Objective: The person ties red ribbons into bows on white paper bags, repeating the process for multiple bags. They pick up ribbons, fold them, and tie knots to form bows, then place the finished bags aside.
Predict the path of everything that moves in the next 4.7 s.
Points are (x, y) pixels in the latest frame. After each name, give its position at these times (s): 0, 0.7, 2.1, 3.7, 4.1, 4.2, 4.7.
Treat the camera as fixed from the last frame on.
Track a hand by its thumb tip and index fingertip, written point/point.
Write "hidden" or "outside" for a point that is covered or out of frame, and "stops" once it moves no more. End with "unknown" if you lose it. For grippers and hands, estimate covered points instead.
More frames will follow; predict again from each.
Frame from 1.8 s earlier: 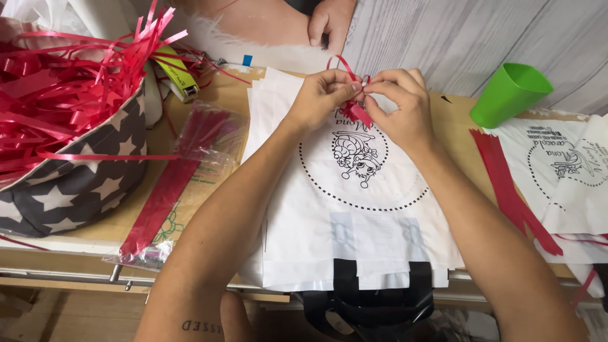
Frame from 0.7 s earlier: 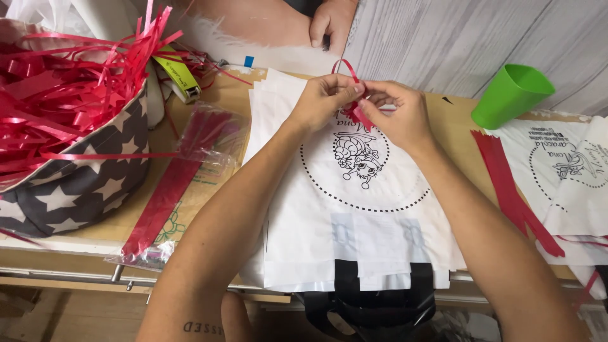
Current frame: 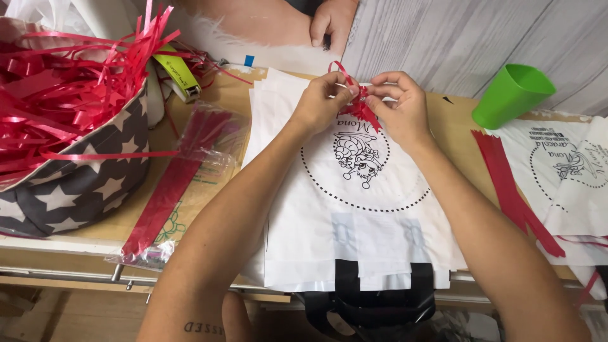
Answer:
red ribbon bow: (359, 103) (355, 106) (320, 80) hidden hidden hidden hidden
left hand: (360, 89)/(359, 89) (362, 89)/(363, 90) (300, 62)/(298, 64) (102, 78)/(62, 22) (396, 95)/(403, 61) (418, 101)/(427, 70) (468, 153)/(458, 148)
right hand: (366, 97)/(373, 80) (366, 93)/(358, 96) (376, 78)/(374, 94) (373, 79)/(363, 90) (319, 110)/(320, 107) (322, 112)/(323, 111) (328, 115)/(328, 122)

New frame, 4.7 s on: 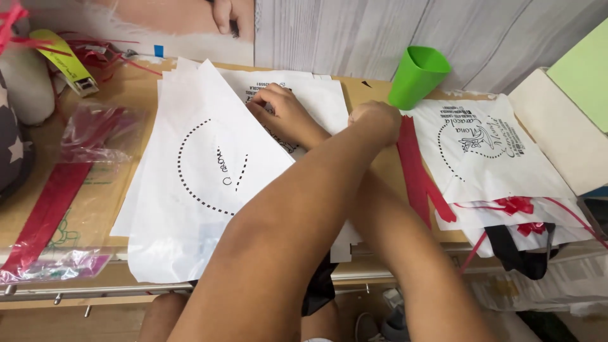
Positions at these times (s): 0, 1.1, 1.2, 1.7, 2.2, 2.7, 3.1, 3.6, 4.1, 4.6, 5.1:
red pull-bow ribbon strip: hidden hidden hidden hidden hidden hidden (395, 134) (394, 99) (280, 88) (284, 95) (284, 117)
left hand: (390, 135)/(384, 131) (388, 132)/(384, 122) (389, 126)/(383, 121) (387, 127)/(384, 124) (384, 128)/(382, 122) (395, 135)/(390, 131) (404, 121)/(391, 117) (397, 75)/(394, 84) (278, 60)/(274, 52) (264, 46)/(269, 45) (278, 68)/(280, 67)
right hand: (244, 103)/(252, 111) (223, 153)/(211, 137) (226, 154)/(210, 141) (227, 161)/(213, 143) (230, 161)/(216, 143) (231, 161)/(218, 144) (233, 161)/(219, 143) (236, 148)/(224, 130) (282, 70)/(268, 85) (277, 95)/(279, 104) (292, 73)/(292, 71)

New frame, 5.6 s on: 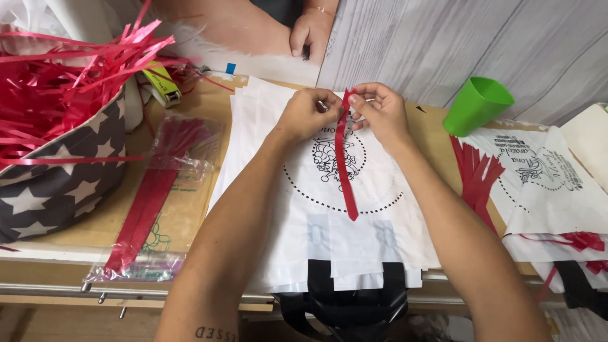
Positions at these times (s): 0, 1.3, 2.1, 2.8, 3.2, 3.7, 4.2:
red pull-bow ribbon strip: (340, 152) (340, 153) (344, 125) (349, 131) (341, 142) (337, 142) (343, 147)
left hand: (340, 111)/(343, 107) (333, 91)/(335, 92) (311, 67)/(316, 67) (322, 76)/(324, 74) (328, 79)/(332, 70) (325, 86)/(332, 74) (336, 92)/(342, 81)
right hand: (349, 96)/(353, 92) (348, 97)/(350, 93) (339, 110)/(337, 108) (336, 121)/(337, 122) (340, 118)/(341, 115) (336, 112)/(332, 114) (358, 85)/(347, 97)

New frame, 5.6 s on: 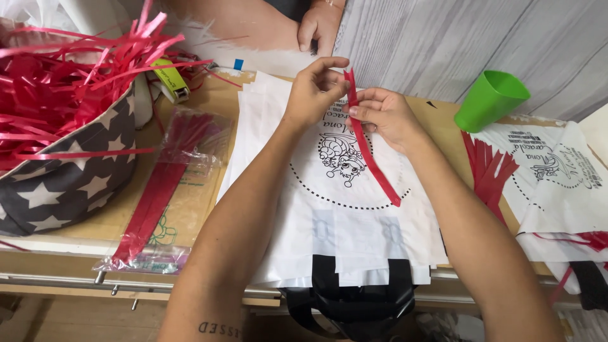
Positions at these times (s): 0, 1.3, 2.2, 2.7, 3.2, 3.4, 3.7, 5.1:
left hand: (346, 84)/(347, 64) (350, 87)/(352, 73) (350, 86)/(353, 79) (353, 83)/(350, 74) (349, 89)/(351, 78) (351, 97)/(350, 78) (350, 91)/(349, 75) (355, 90)/(356, 89)
right hand: (351, 111)/(352, 101) (343, 111)/(346, 106) (340, 116)/(342, 109) (342, 116)/(342, 111) (341, 119)/(344, 111) (341, 118)/(345, 111) (342, 116)/(344, 109) (349, 101)/(351, 98)

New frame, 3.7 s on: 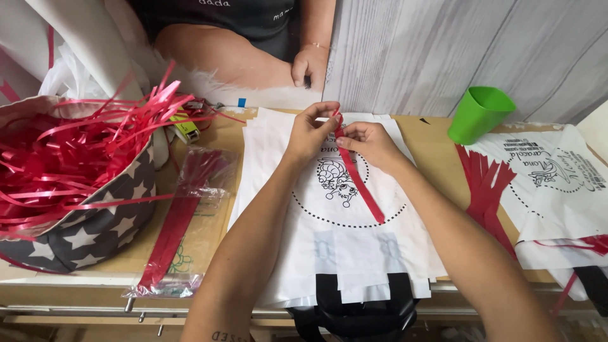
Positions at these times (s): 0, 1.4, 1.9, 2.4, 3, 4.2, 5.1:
left hand: (341, 118)/(339, 104) (345, 118)/(346, 116) stops
right hand: (335, 142)/(337, 135) (341, 128)/(343, 124) (338, 131)/(342, 127) (340, 129)/(340, 126) (339, 130)/(341, 127) (340, 130)/(342, 126) (343, 129)/(341, 129)

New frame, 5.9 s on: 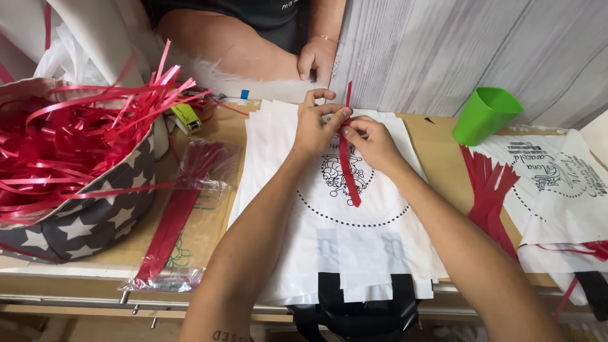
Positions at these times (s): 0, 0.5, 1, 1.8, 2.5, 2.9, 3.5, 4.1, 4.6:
red pull-bow ribbon strip: (344, 152) (349, 151) (347, 150) (344, 155) (344, 151) (355, 134) (358, 142) (366, 142) (367, 143)
left hand: (347, 110)/(347, 108) (350, 110)/(348, 109) (348, 108)/(348, 112) (358, 123)/(356, 123) (363, 128)/(361, 128) (360, 125)/(358, 126) (365, 130)/(363, 130) (370, 136)/(368, 135) (371, 139)/(370, 137)
right hand: (344, 128)/(343, 131) (345, 126)/(344, 130) (343, 127)/(343, 130) (359, 112)/(360, 114) (366, 108)/(368, 109) (365, 111)/(366, 108) (375, 97)/(373, 97) (380, 95)/(382, 96) (386, 93)/(385, 94)

